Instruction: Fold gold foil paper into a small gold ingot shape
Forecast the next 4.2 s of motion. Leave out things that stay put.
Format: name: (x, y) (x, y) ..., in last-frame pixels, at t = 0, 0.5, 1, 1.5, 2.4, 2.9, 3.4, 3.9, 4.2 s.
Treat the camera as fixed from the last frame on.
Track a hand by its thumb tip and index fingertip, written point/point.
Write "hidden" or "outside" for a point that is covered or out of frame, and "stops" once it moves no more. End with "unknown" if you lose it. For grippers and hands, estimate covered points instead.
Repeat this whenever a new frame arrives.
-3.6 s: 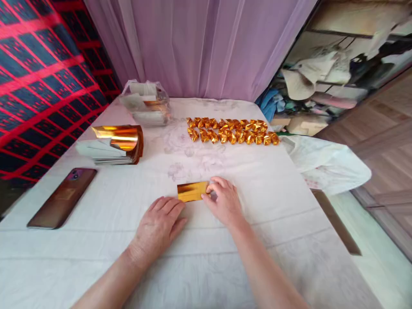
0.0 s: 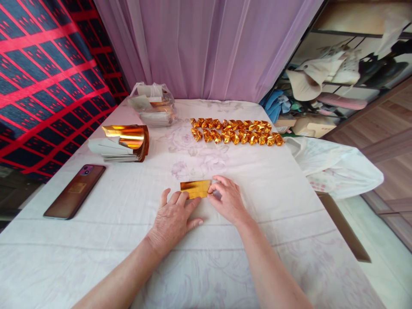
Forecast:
left hand: (202, 219)/(199, 198) (198, 218)/(196, 200) (195, 217)/(195, 200) (194, 214)/(194, 201) (189, 214)/(190, 202) (188, 212)/(189, 201) (186, 211)/(188, 202) (186, 210)/(187, 203) (184, 209)/(184, 203)

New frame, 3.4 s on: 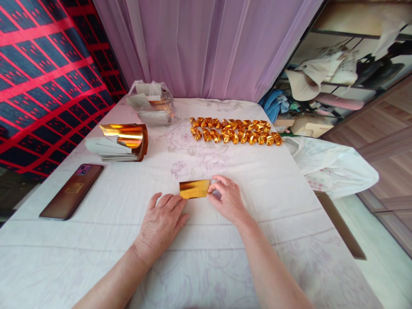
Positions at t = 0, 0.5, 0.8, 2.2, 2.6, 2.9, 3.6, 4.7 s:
left hand: (185, 211)/(188, 202) (185, 210)/(186, 203) (183, 209)/(184, 203) (187, 211)/(189, 198) (184, 210)/(187, 200) (183, 210)/(184, 201) (190, 213)/(192, 198) (178, 199)/(175, 188)
right hand: (211, 194)/(209, 193) (211, 194)/(209, 193) (211, 194)/(209, 193) (202, 194)/(206, 191) (209, 193)/(207, 193) (215, 193)/(207, 192) (200, 194)/(206, 192) (211, 193)/(210, 184)

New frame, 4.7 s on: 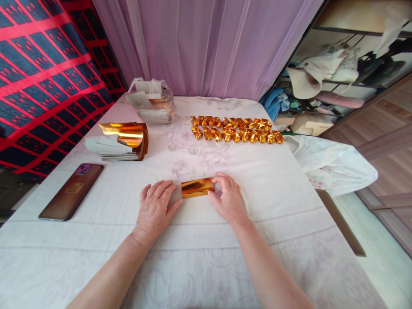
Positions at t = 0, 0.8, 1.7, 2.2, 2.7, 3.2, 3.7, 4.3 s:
gold foil paper sheet: (198, 188) (198, 188) (195, 189) (195, 200) (198, 195) stops
left hand: (179, 198)/(176, 187) (182, 200)/(183, 196) (179, 198)/(183, 196) (177, 197)/(177, 197) (184, 202)/(188, 195) (197, 218)/(197, 197) (196, 214)/(197, 197) (193, 211)/(196, 195)
right hand: (213, 192)/(212, 183) (214, 192)/(212, 182) (210, 190)/(207, 190) (210, 190)/(207, 188) (210, 188)/(208, 182) (211, 188)/(210, 176) (204, 192)/(199, 192) (205, 208)/(202, 199)

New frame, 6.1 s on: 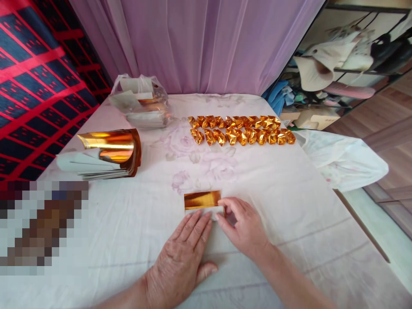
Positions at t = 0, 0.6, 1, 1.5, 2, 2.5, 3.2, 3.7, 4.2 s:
left hand: (219, 268)/(215, 223) (216, 269)/(214, 221) (217, 268)/(215, 220) (217, 267)/(216, 220) (216, 266)/(215, 220) (216, 265)/(214, 220) (217, 263)/(213, 220) stops
right hand: (220, 212)/(218, 206) (222, 222)/(215, 212) (222, 222)/(215, 211) (223, 222)/(214, 211) (223, 221)/(215, 211) (222, 221)/(215, 212) (222, 216)/(216, 212) (217, 215)/(218, 214) (225, 213)/(218, 213)

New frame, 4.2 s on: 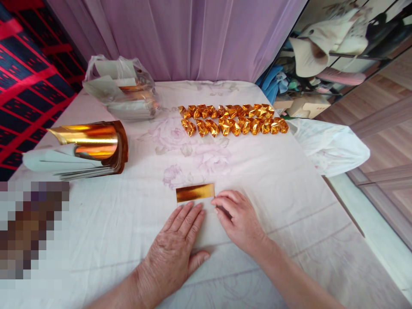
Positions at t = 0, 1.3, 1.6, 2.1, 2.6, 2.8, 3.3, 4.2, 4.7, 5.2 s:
left hand: (209, 252)/(205, 214) (206, 248)/(205, 214) (202, 245)/(202, 216) (196, 245)/(197, 218) (199, 244)/(196, 216) (198, 243)/(196, 217) (197, 243)/(197, 217) (193, 240)/(190, 216) (188, 241)/(183, 217) (184, 238)/(182, 218)
right hand: (219, 206)/(212, 205) (219, 219)/(206, 216) (220, 218)/(207, 215) (220, 218)/(207, 215) (207, 208)/(209, 211) (220, 206)/(210, 206) (206, 206)/(199, 208) (202, 209)/(199, 211) (203, 209)/(200, 212) (190, 210)/(197, 210)

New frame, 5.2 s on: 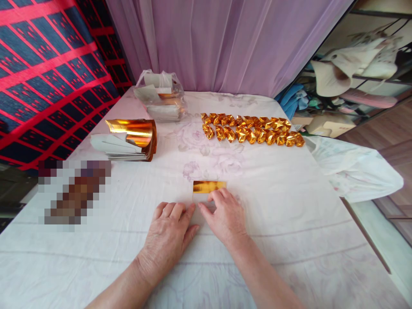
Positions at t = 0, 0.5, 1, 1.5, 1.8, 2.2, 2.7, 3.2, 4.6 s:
left hand: (196, 223)/(195, 206) (186, 215)/(193, 203) (185, 215)/(195, 203) (186, 215)/(194, 203) (185, 214)/(195, 203) (194, 218)/(198, 206) (195, 220)/(200, 206) stops
right hand: (203, 201)/(209, 203) (197, 204)/(208, 202) (210, 203)/(210, 202) (202, 203)/(208, 201) (205, 203)/(208, 201) (211, 207)/(203, 203) (212, 217)/(206, 207) (225, 217)/(220, 206) (226, 199)/(225, 189)

